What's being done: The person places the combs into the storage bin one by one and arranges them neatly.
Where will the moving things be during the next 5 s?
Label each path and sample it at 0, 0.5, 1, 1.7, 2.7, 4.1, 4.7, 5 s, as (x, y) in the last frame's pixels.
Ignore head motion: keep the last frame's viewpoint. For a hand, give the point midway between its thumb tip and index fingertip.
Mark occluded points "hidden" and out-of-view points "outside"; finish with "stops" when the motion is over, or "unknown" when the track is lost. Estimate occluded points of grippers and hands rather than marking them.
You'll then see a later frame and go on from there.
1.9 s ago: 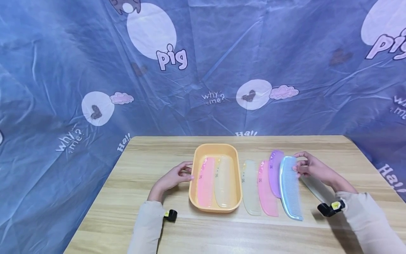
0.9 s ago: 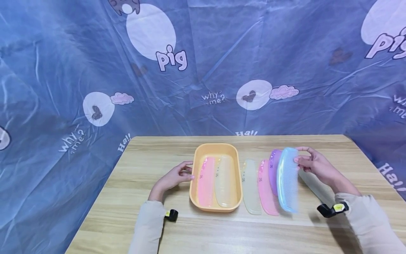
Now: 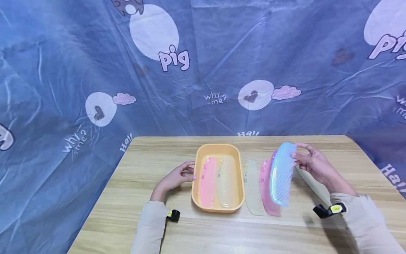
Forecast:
blue comb: (281, 174) (277, 175) (270, 167) (248, 161) (231, 169) (228, 176) stops
right hand: (300, 151) (294, 150) (284, 142) (261, 136) (246, 146) (239, 153) stops

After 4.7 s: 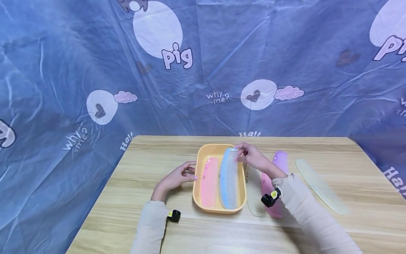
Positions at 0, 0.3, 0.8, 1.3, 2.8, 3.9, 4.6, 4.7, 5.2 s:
right hand: (239, 155) (239, 155) (239, 155) (240, 155) (249, 150) (281, 147) (289, 150) stops

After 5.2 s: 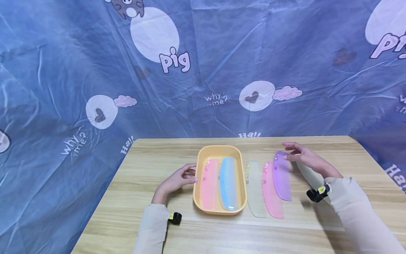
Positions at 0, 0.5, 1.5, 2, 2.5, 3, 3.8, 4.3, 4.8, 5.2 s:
right hand: (290, 151) (289, 155) (290, 156) (289, 157) (289, 159) (290, 160) (290, 162) (290, 160) (291, 159) (293, 158)

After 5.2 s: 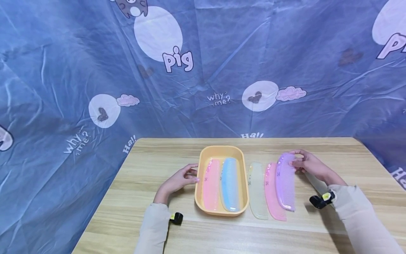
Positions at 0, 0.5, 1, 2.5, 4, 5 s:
purple comb: (285, 181) (286, 182) (285, 179) (267, 173) (234, 169) (220, 174)
right hand: (297, 160) (297, 160) (296, 157) (277, 150) (248, 144) (233, 148)

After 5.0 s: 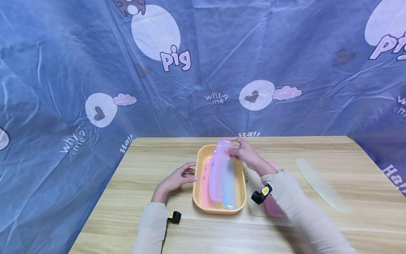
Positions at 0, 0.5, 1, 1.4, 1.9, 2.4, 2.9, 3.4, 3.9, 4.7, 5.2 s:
purple comb: (219, 171) (212, 175) (210, 177) (208, 177) (210, 177) (209, 178) (209, 179) (209, 179) (208, 180) stops
right hand: (231, 146) (224, 150) (221, 153) (221, 155) (221, 155) (220, 156) (220, 157) (220, 158) (218, 158) (217, 156) (228, 150)

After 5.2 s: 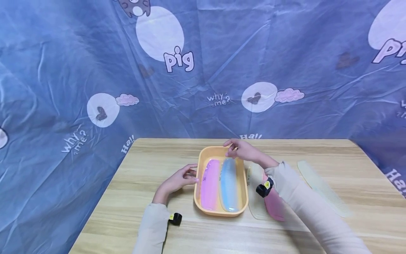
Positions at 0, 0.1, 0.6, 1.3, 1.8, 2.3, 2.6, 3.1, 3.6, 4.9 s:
right hand: (229, 152) (232, 150) (250, 147) (273, 153) (276, 161) (278, 166) (279, 169) (279, 171) (278, 173) (276, 174)

